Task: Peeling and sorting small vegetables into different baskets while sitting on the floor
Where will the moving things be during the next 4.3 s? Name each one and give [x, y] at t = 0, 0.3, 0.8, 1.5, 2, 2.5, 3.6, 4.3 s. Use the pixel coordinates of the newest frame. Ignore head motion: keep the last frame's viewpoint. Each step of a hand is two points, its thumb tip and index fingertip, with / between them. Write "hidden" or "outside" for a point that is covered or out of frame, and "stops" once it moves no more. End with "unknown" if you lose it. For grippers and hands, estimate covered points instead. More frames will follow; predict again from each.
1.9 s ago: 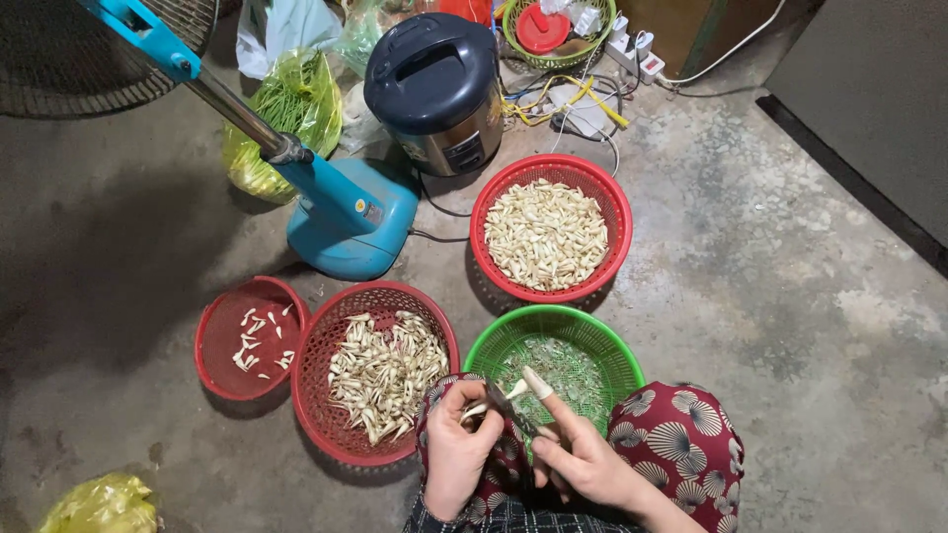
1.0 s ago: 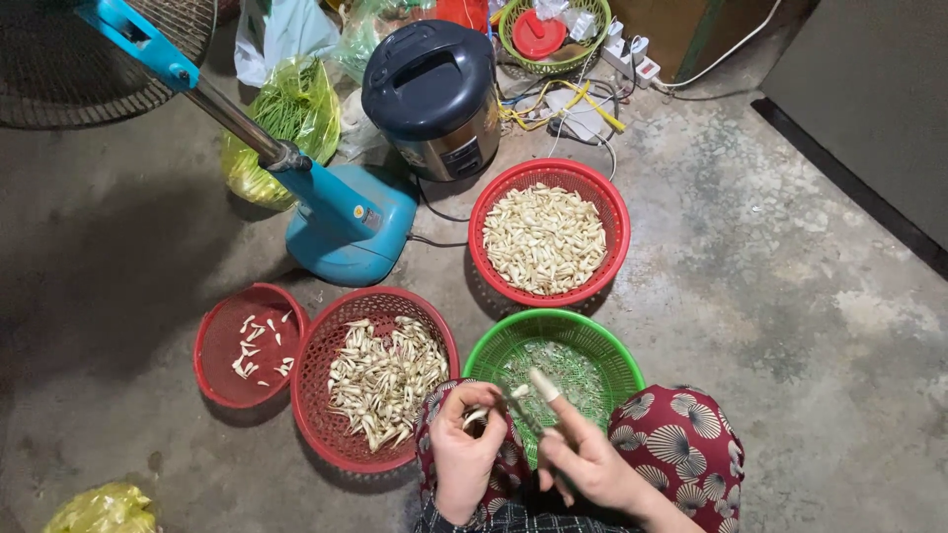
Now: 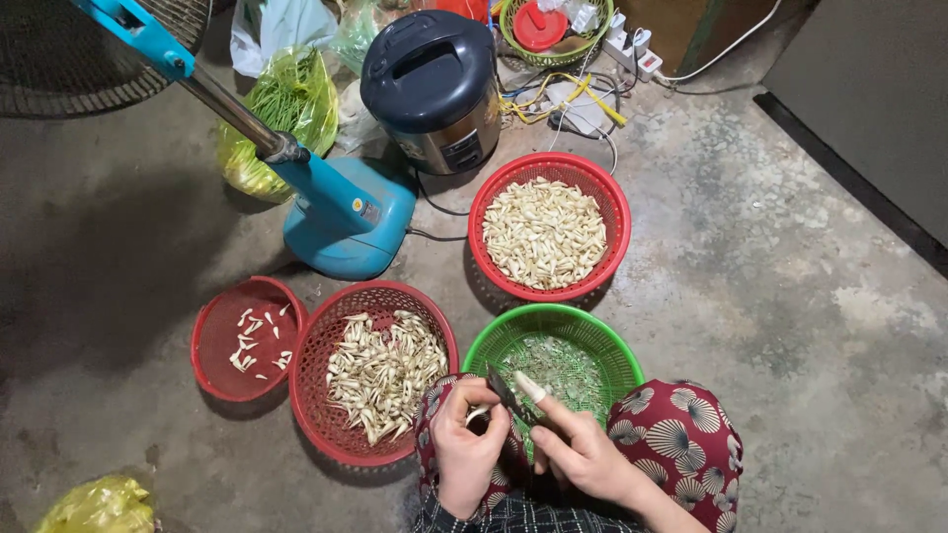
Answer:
green-handled knife: [524, 416] [539, 404] [525, 420] [527, 423] [554, 411] [551, 405] [530, 415] [532, 413]
small white vegetable bulb: [489, 407] [493, 397] [509, 395] [502, 398] [492, 400] [505, 392] [497, 377] hidden
left hand: [502, 413]/[495, 407] [498, 407]/[491, 401] [504, 413]/[496, 400] [505, 415]/[499, 398] [500, 406]/[494, 396] [507, 402]/[502, 387] [501, 392]/[499, 374] [505, 418]/[510, 406]
right hand: [539, 434]/[519, 378] [550, 422]/[531, 373] [536, 433]/[529, 369] [540, 439]/[526, 373] [554, 418]/[545, 360] [553, 419]/[533, 373] [539, 428]/[516, 386] [547, 427]/[534, 381]

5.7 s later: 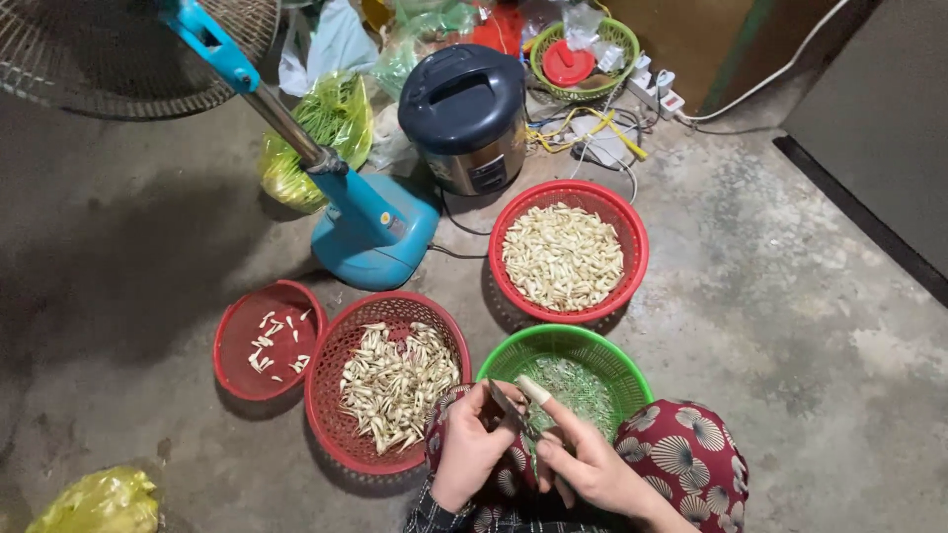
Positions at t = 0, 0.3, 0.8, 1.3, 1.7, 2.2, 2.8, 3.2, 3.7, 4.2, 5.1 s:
green-handled knife: [530, 431] [561, 437] [553, 425] [535, 430] [537, 427] [538, 426] [549, 434] [548, 422] [529, 439] [532, 434] [552, 420]
small white vegetable bulb: [505, 413] [498, 397] [501, 398] [503, 406] [502, 408] [507, 405] [499, 400] [505, 405] [524, 407] [528, 403] [511, 401]
left hand: [514, 425]/[518, 401] [496, 400]/[502, 384] [509, 408]/[504, 393] [509, 413]/[502, 401] [510, 416]/[501, 406] [513, 419]/[504, 411] [500, 407]/[506, 399] [501, 411]/[507, 408] [506, 421]/[521, 408] [514, 420]/[529, 405] [508, 410]/[517, 405]
right hand: [542, 445]/[528, 384] [565, 420]/[538, 382] [554, 440]/[546, 377] [545, 448]/[531, 398] [546, 447]/[531, 399] [548, 440]/[533, 401] [552, 434]/[550, 374] [556, 431]/[536, 394] [538, 450]/[542, 379] [541, 445]/[544, 378] [557, 435]/[543, 386]

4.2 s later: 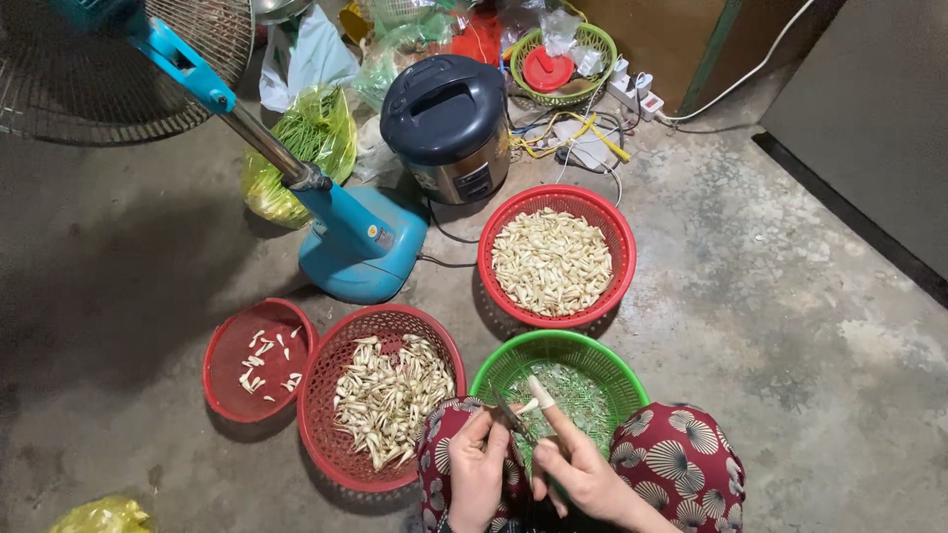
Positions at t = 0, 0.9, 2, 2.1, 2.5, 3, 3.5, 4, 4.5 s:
green-handled knife: [527, 440] [547, 425] [528, 436] [530, 431] [542, 436] [539, 427] [554, 430] [549, 432] [558, 418]
small white vegetable bulb: [523, 409] [505, 407] [517, 408] [506, 414] [508, 406] [499, 406] [502, 403] [508, 410] [511, 402]
left hand: [510, 426]/[524, 411] [502, 416]/[512, 411] [503, 429]/[508, 421] [505, 425]/[507, 421] [502, 422]/[504, 407] [505, 417]/[507, 409] [497, 417]/[498, 401] stops
right hand: [537, 450]/[537, 383] [552, 439]/[537, 391] [539, 454]/[538, 383] [540, 450]/[529, 389] [547, 440]/[538, 384] [546, 441]/[526, 398] [554, 429]/[548, 371] [549, 432]/[531, 385] [557, 424]/[544, 380]

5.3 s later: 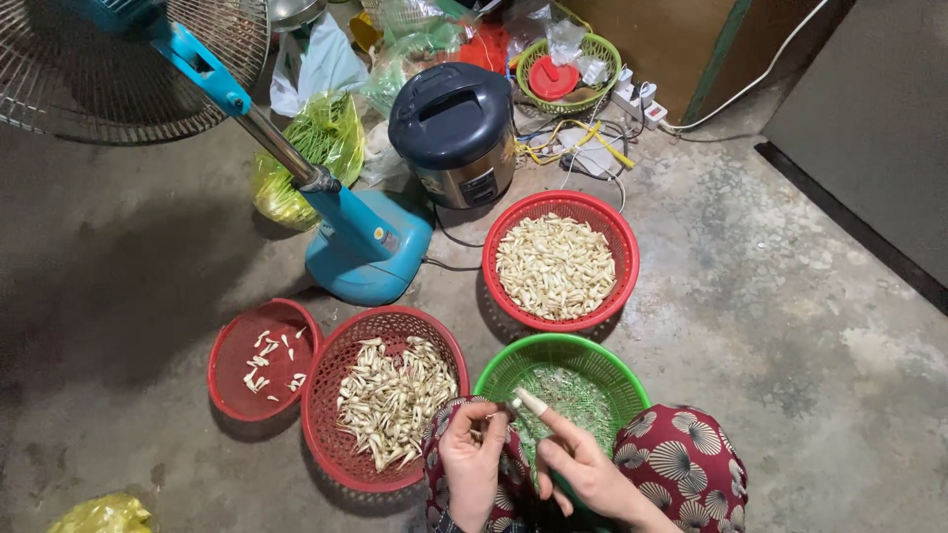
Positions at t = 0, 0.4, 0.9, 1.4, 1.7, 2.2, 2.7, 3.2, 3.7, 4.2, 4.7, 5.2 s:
green-handled knife: [535, 441] [538, 436] [549, 439] [531, 435] [564, 415] [573, 418] [541, 487] [558, 484] [543, 490] [543, 490] [542, 489] [564, 477]
small white vegetable bulb: hidden hidden hidden hidden hidden hidden [505, 442] [519, 456] [508, 460] stops
left hand: [505, 423]/[499, 413] [510, 428]/[508, 416] [509, 418]/[508, 407] [506, 431]/[507, 417] [442, 393]/[447, 390] [360, 367]/[350, 338] [488, 442]/[495, 423] [512, 468]/[508, 456] [512, 475]/[504, 454] [509, 475]/[504, 458] [512, 479]/[507, 460] [508, 470]/[510, 458]
right hand: [541, 446]/[523, 397] [544, 443]/[525, 399] [551, 430]/[528, 392] [541, 452]/[523, 403] [565, 417]/[556, 382] [576, 425]/[569, 374] [542, 495]/[529, 427] [557, 488]/[531, 446] [550, 504]/[532, 449] [550, 507]/[531, 454] [551, 502]/[533, 455] [562, 477]/[551, 422]

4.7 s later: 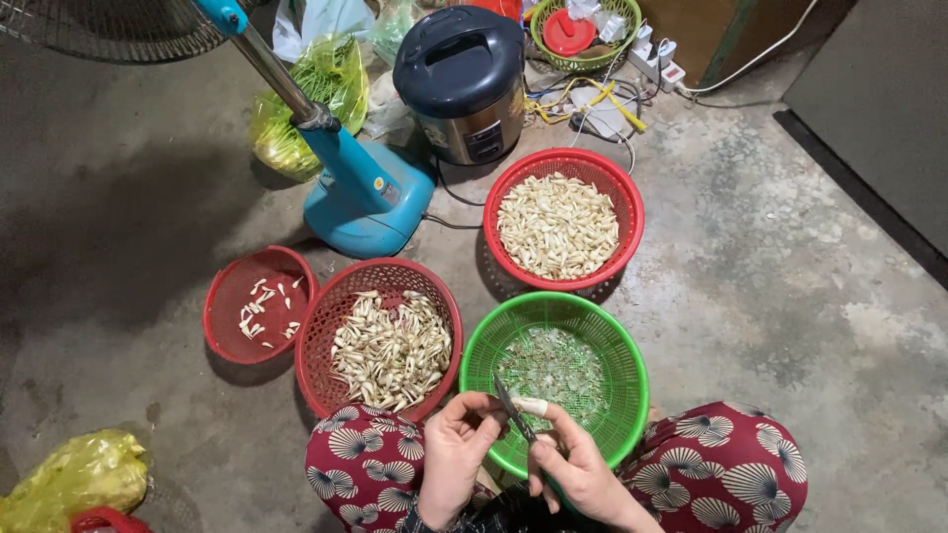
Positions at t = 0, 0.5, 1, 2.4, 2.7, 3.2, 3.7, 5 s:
green-handled knife: [529, 434] [551, 423] [531, 435] [529, 432] [532, 433] [549, 432] [535, 435] [524, 436]
small white vegetable bulb: [499, 410] [500, 408] [501, 406] [509, 404] stops
right hand: [537, 445]/[522, 402] [549, 422]/[542, 371] [538, 443]/[521, 399] [536, 442]/[521, 393] [537, 442]/[527, 383] [551, 433]/[535, 386] [543, 443]/[533, 384] [534, 449]/[531, 382]

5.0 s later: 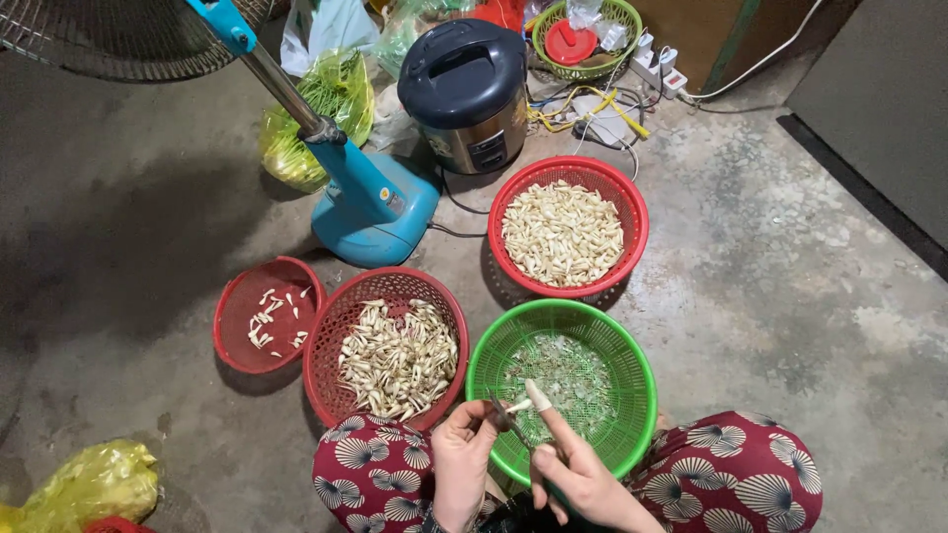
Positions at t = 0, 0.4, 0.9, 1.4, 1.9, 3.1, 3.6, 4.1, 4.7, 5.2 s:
green-handled knife: [526, 441] [532, 441] [539, 428] [526, 440] [528, 443] [551, 419] [536, 438] [533, 440] [552, 435] [547, 431]
left hand: [500, 421]/[498, 410] [501, 422]/[500, 410] [499, 419]/[498, 406] [499, 423]/[495, 408] [501, 423]/[497, 410] [504, 425]/[498, 411] [503, 428]/[499, 417] [503, 421]/[495, 403] [503, 420]/[496, 409] [504, 401]/[504, 390]
right hand: [535, 455]/[532, 387] [539, 450]/[534, 388] [546, 442]/[530, 396] [532, 453]/[531, 386] [535, 452]/[530, 389] [552, 433]/[541, 388] [542, 442]/[531, 390] [538, 450]/[528, 392] [552, 433]/[541, 382] [551, 431]/[537, 386]

